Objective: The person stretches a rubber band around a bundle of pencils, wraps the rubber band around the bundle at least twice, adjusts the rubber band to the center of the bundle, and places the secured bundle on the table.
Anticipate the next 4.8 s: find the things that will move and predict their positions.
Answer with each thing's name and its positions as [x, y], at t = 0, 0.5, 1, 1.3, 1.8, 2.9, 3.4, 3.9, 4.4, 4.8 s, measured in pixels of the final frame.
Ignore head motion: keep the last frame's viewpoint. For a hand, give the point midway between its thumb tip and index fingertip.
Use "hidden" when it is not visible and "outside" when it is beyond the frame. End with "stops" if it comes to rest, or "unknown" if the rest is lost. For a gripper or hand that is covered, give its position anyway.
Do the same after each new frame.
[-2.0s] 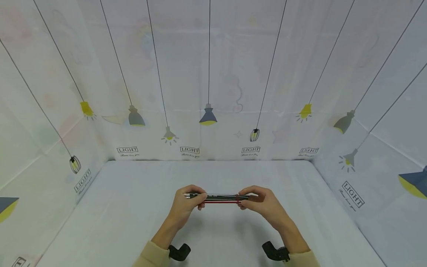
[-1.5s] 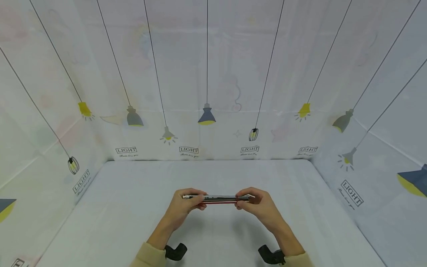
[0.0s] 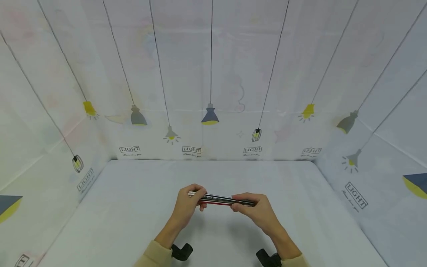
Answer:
left hand: [212, 190] [212, 191] [213, 193] [214, 196] [215, 195] [218, 201] stops

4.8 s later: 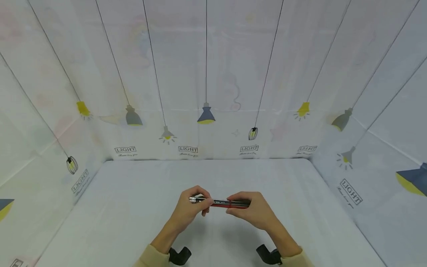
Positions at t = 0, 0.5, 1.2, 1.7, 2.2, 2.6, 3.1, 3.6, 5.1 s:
bundle of black and red pencils: [220, 202] [220, 202] [218, 204] [218, 205] [219, 204] [220, 201] [220, 200] [221, 197] [220, 193]
red rubber band: [230, 203] [229, 203] [227, 205] [225, 206] [225, 205] [222, 201] [222, 200] [224, 197] [221, 194]
left hand: [216, 199] [218, 199] [216, 199] [216, 200] [216, 199] [212, 195] [213, 195] [213, 195] [212, 190]
right hand: [231, 204] [233, 205] [230, 206] [229, 206] [229, 204] [239, 200] [238, 199] [239, 196] [237, 192]

